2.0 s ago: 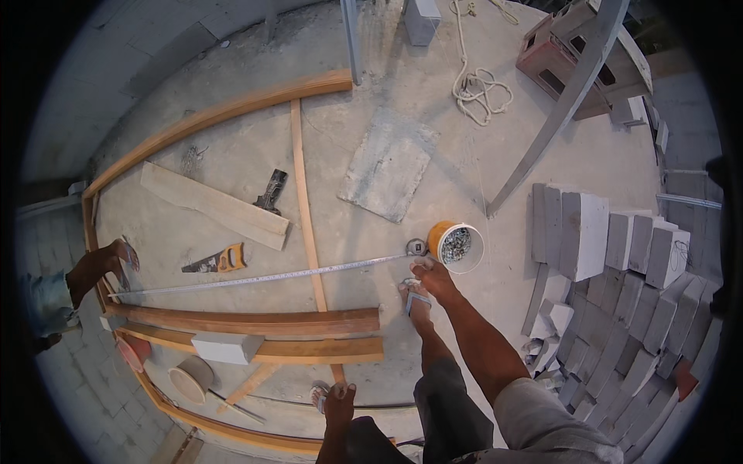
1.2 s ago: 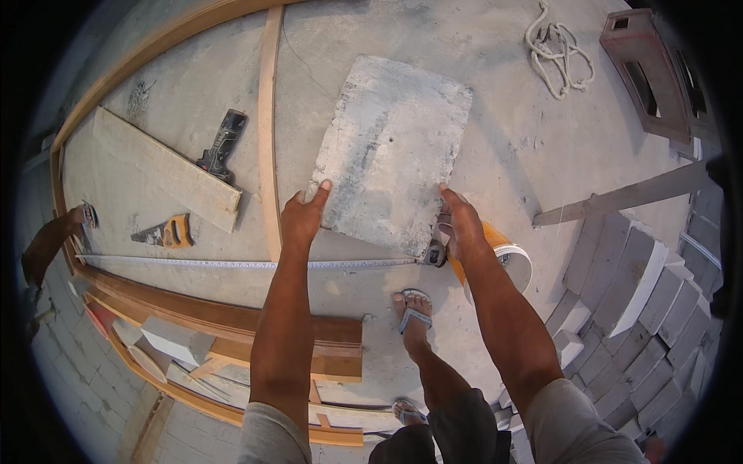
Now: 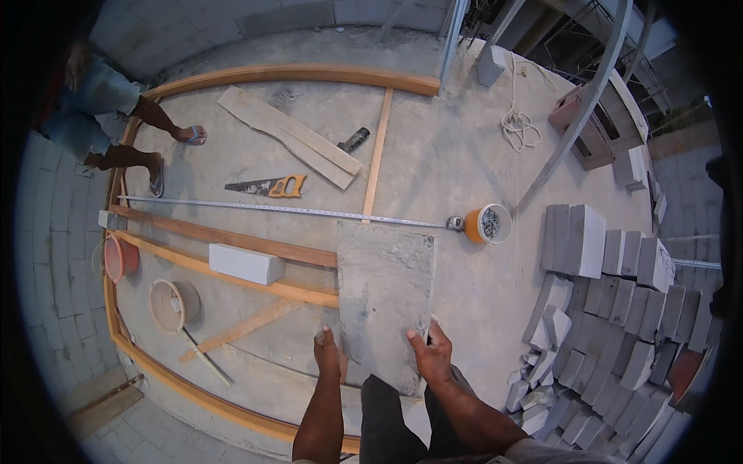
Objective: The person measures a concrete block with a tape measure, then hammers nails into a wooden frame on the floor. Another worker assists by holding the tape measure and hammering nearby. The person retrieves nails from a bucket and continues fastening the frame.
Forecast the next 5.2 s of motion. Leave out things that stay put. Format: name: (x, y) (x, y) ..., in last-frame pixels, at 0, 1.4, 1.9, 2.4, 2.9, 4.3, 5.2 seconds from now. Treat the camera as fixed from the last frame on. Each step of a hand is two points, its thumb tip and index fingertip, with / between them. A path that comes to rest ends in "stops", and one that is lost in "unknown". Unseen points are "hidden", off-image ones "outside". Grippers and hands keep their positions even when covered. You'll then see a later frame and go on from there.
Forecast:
worn grey rectangular slab: (387, 304) (411, 303) (377, 290) stops
left hand: (325, 326)/(328, 330) (388, 360)/(379, 334) (352, 340)/(348, 343) (314, 357)/(313, 360) (356, 364)/(357, 366) (436, 297)/(436, 299) (440, 288)/(440, 288)
right hand: (407, 332)/(414, 328) (445, 319)/(443, 307) (431, 301)/(445, 300) (393, 300)/(400, 288) (455, 251)/(459, 244) (461, 238)/(458, 227) (462, 236)/(460, 226)

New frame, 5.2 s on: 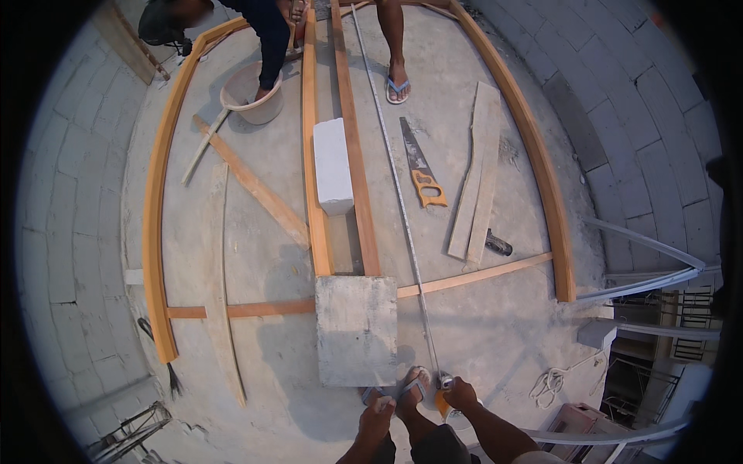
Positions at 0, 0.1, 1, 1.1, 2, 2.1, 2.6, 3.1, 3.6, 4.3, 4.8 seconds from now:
tape measure: (445, 380) (445, 380) (445, 380) (445, 380) (445, 380) (445, 380) (445, 380) (445, 380) (428, 387) (427, 396) (422, 394)
left hand: (393, 401)/(389, 398) (388, 398)/(387, 394) (383, 409)/(381, 406) (388, 413)/(386, 409) (437, 419)/(433, 418) (463, 421)/(451, 427) (549, 429)/(546, 430) (421, 396)/(408, 406) (434, 388)/(418, 388) (435, 394)/(424, 392) (431, 387)/(420, 388)
right hand: (444, 391)/(452, 384) (444, 384)/(453, 374) (446, 400)/(454, 398) (453, 398)/(459, 395) (566, 334)/(558, 327) (580, 340)/(571, 334) (591, 327)/(585, 317) (448, 247)/(456, 242) (412, 238)/(416, 243) (397, 234)/(397, 238) (397, 234)/(398, 221)

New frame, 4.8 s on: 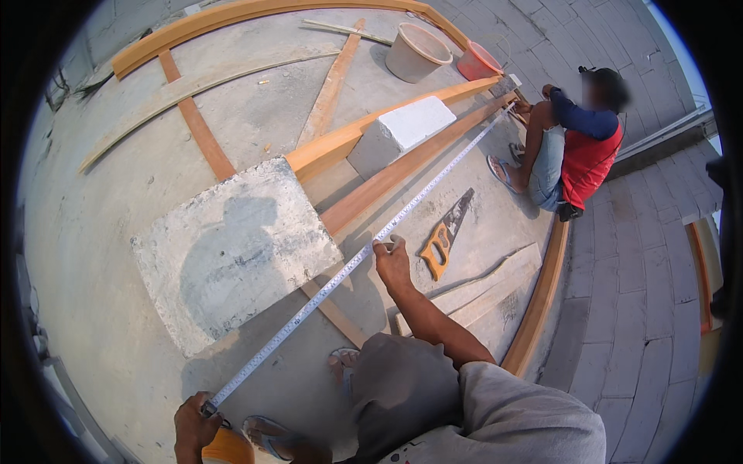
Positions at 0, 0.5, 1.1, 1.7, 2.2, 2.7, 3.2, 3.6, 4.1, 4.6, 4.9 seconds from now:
worn grey rectangular slab: (236, 253) (236, 253) (243, 245) (241, 244) (247, 232) (261, 228) (271, 243) (269, 237) (245, 252) (240, 249) (252, 255)
tape measure: (207, 409) (210, 399) (203, 394) (204, 393) (204, 398) (204, 401) (202, 398) (206, 398) (209, 392) (207, 394) (202, 398)
left hand: (223, 417)/(210, 403) (222, 396)/(216, 393) (215, 390)/(211, 390) (216, 388)/(214, 389) (217, 393)/(213, 394) (220, 394)/(215, 394) (219, 392)/(214, 390) (222, 392)/(219, 388) (221, 387)/(214, 378) (220, 391)/(215, 383) (216, 391)/(212, 392)
right hand: (380, 242)/(392, 237) (306, 290)/(306, 306) (324, 243)/(316, 253) (332, 205)/(351, 198) (314, 168)/(332, 168) (326, 169)/(350, 167) (332, 181)/(356, 179) (328, 195)/(340, 168) (318, 304)/(268, 263) (307, 301)/(263, 269) (297, 310)/(260, 266)

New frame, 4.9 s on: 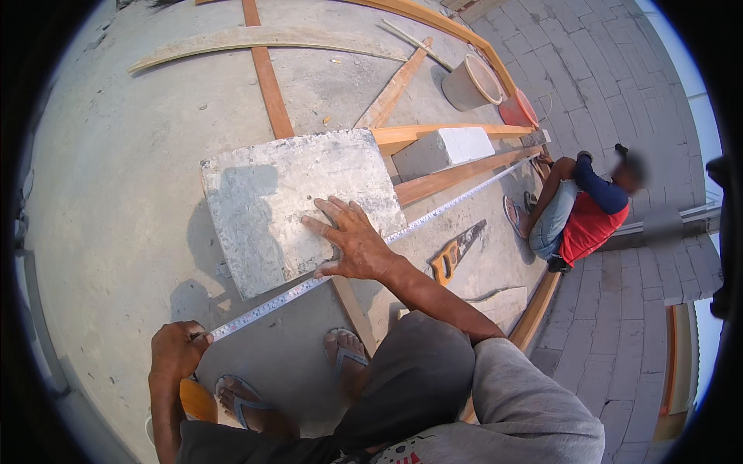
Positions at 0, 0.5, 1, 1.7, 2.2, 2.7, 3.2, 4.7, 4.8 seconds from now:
tape measure: (199, 339) (195, 340) (198, 344) (192, 342) (194, 338) (198, 330) (194, 338) (223, 317) (220, 317)
left hand: (209, 338)/(202, 339) (207, 342)/(203, 342) (209, 345)/(203, 345) (200, 342)/(195, 343) (204, 339)/(200, 339) (210, 328)/(202, 329) (212, 327)/(202, 330) (177, 340)/(178, 332) (176, 341)/(177, 335)
right hand: (322, 276)/(304, 221) (319, 269)/(300, 225) (386, 213)/(399, 203) (299, 280)/(289, 257) (302, 276)/(287, 237) (313, 267)/(299, 225) (229, 424)/(229, 388) (230, 323)/(230, 299) (232, 299)/(235, 276)

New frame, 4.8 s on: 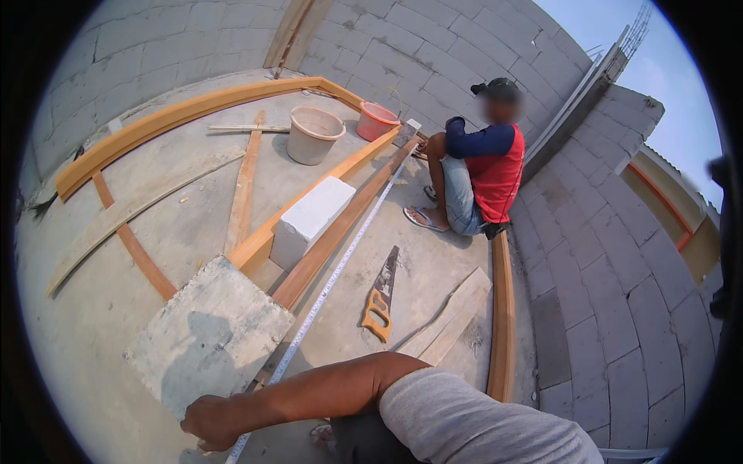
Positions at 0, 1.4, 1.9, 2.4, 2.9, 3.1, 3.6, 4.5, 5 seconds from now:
tape measure: (233, 457) outside outside outside (215, 459) (214, 458) outside outside outside
right hand: (209, 447)/(203, 429) outside outside outside outside outside outside outside (242, 389)/(218, 361)

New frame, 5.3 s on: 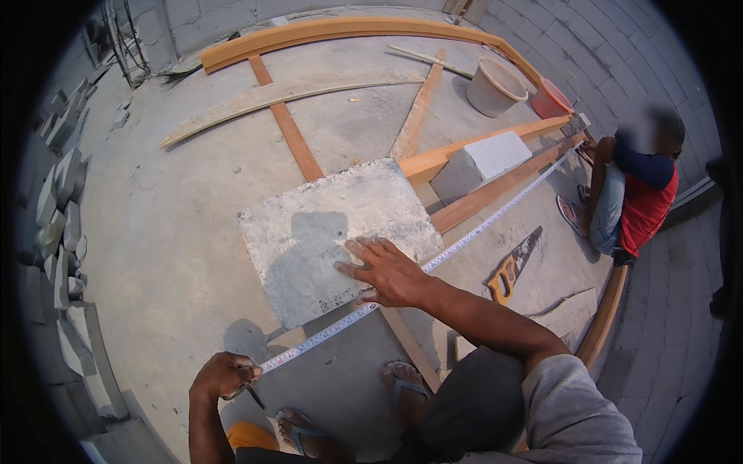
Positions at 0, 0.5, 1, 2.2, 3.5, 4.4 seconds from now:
tape measure: (238, 382) (234, 374) (234, 374) (223, 366) (237, 366) (241, 364)
left hand: (258, 372)/(253, 376) (251, 366)/(247, 372) (256, 362)/(249, 369) (246, 351)/(239, 362) (260, 353)/(261, 346) (267, 353)/(267, 348)
right hand: (362, 300)/(340, 264) (367, 270)/(361, 239) (438, 250)/(442, 273) (408, 219)/(432, 214) (369, 217)/(408, 196) (375, 209)/(407, 198)

